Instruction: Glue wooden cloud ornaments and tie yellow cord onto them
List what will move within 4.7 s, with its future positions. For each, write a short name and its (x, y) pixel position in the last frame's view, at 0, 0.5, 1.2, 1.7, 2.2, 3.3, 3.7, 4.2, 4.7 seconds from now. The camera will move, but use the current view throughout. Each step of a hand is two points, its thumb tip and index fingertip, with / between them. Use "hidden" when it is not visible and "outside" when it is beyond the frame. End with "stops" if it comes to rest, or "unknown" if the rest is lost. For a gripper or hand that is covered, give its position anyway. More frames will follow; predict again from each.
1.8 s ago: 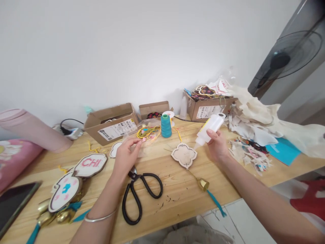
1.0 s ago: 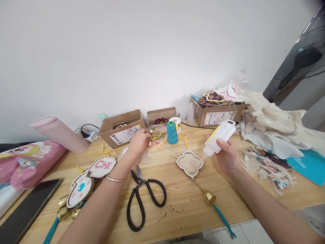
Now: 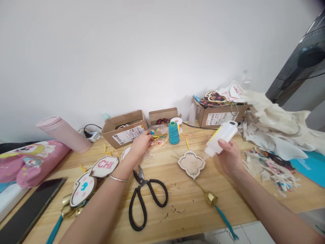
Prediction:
white glue bottle with yellow label: (220, 139) (222, 139) (214, 142) (212, 143) (208, 144) (207, 146) (211, 143) (223, 139) (228, 138)
left hand: (152, 141)/(153, 142) (152, 141)/(152, 142) (153, 141)/(152, 142) (154, 142)/(152, 142) (162, 146)/(164, 146) (193, 177)/(194, 174) (193, 177)/(194, 175) (200, 161)/(199, 163) (196, 162)/(201, 160)
right hand: (218, 139)/(215, 136) (219, 139)/(216, 137) (205, 147)/(208, 143) (202, 148)/(207, 144) (199, 150)/(203, 145) (197, 153)/(203, 148) (202, 148)/(208, 144) (211, 144)/(217, 142) (216, 143)/(221, 142)

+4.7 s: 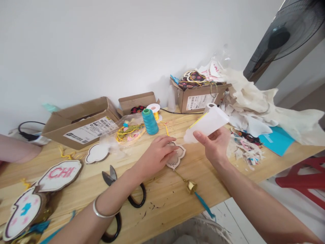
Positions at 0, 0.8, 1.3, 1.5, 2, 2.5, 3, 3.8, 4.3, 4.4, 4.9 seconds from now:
white glue bottle with yellow label: (206, 125) (206, 125) (206, 123) (203, 125) (206, 124) (206, 124) (205, 125) (185, 134) (181, 137) stops
left hand: (174, 154)/(180, 150) (173, 158)/(178, 150) (119, 140)/(122, 139) (123, 139)/(127, 139) (124, 133)/(129, 132) (128, 130)/(128, 132) (130, 133)/(127, 133) (155, 160)/(157, 159) (168, 169)/(171, 163) stops
right hand: (194, 131)/(199, 129) (195, 131)/(200, 127) (198, 129)/(201, 125) (195, 129)/(199, 125) (197, 129)/(199, 123) (198, 128)/(199, 123) (196, 129)/(199, 125) (174, 144)/(181, 138) (171, 148)/(176, 140) stops

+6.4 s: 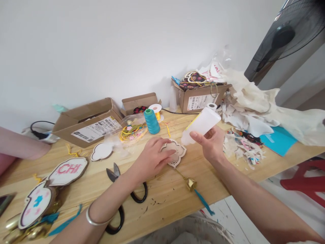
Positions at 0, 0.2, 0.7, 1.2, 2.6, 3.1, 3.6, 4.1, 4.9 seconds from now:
white glue bottle with yellow label: (201, 126) (202, 126) (202, 126) (206, 120) (189, 121) (188, 122) (190, 121) (184, 122) (182, 133)
left hand: (171, 158)/(177, 153) (171, 164)/(176, 156) (171, 164)/(175, 155) (132, 146)/(128, 148) (129, 129)/(133, 130) (132, 130)/(134, 132) (136, 128)/(134, 132) (122, 122)/(124, 126) (172, 166)/(174, 160)
right hand: (190, 133)/(194, 129) (190, 133)/(195, 129) (191, 133)/(195, 128) (203, 119)/(201, 119) (194, 121)/(179, 119) (194, 122)/(179, 120) (196, 122)/(182, 117) (178, 133)/(180, 125) (174, 146)/(179, 139)

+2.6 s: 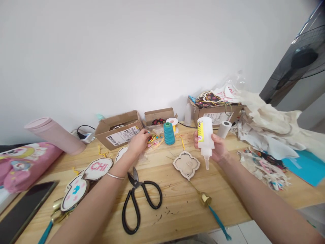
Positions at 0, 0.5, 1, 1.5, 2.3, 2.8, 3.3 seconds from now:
white glue bottle with yellow label: (206, 136) (205, 136) (207, 135) (201, 136) (199, 146) (198, 146) (216, 135)
left hand: (149, 137)/(152, 139) (151, 138)/(152, 140) (155, 137)/(152, 141) (145, 131)/(146, 134) (188, 177)/(189, 171) (188, 177)/(190, 171) (189, 175)/(189, 173)
right hand: (211, 136)/(197, 133) (211, 137)/(197, 133) (213, 137)/(199, 131) (196, 145)/(197, 138) (191, 157)/(196, 151) (190, 157)/(195, 152) (209, 139)/(210, 135)

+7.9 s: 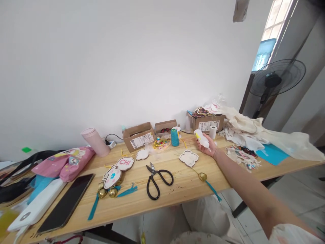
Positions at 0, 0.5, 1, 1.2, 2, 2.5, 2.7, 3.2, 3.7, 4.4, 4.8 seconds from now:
white glue bottle with yellow label: (202, 138) (200, 137) (202, 136) (202, 137) (198, 139) (194, 138) (194, 137) stops
wooden cloud ornament with yellow cord, bell and tassel: (188, 159) (188, 159) (188, 159) (188, 159) (174, 142) (164, 142) (165, 143) (167, 141) (166, 145) (169, 146) (172, 144)
right hand: (201, 134)/(197, 137) (201, 132)/(196, 136) (204, 132)/(199, 134) (203, 132)/(198, 134) (199, 136)/(196, 136) (194, 134)/(192, 139) (193, 132)/(191, 138) (187, 138)/(185, 140) (177, 140)/(176, 146) (179, 139)/(168, 143) (181, 139)/(168, 143)

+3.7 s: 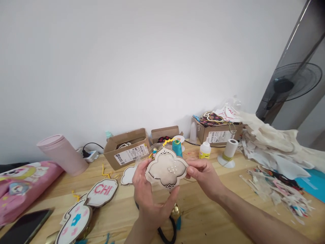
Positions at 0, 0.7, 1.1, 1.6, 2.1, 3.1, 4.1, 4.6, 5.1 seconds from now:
wooden cloud ornament with yellow cord, bell and tassel: (167, 169) (171, 166) (175, 164) (175, 164) (172, 165) (174, 169) (193, 187) stops
left hand: (175, 183)/(144, 171) (178, 179)/(155, 154) (177, 180)/(158, 156) (176, 181)/(160, 156) (168, 176)/(158, 156) (162, 166)/(164, 172) (178, 184)/(178, 188) (177, 186)/(177, 187) (167, 198)/(166, 186)
right hand: (186, 169)/(183, 176) (187, 160)/(169, 164) (189, 158)/(170, 165) (190, 157)/(170, 164) (184, 173)/(176, 158) (177, 185)/(179, 153) (203, 200)/(194, 177) (202, 198)/(195, 177) (210, 157)/(217, 144)

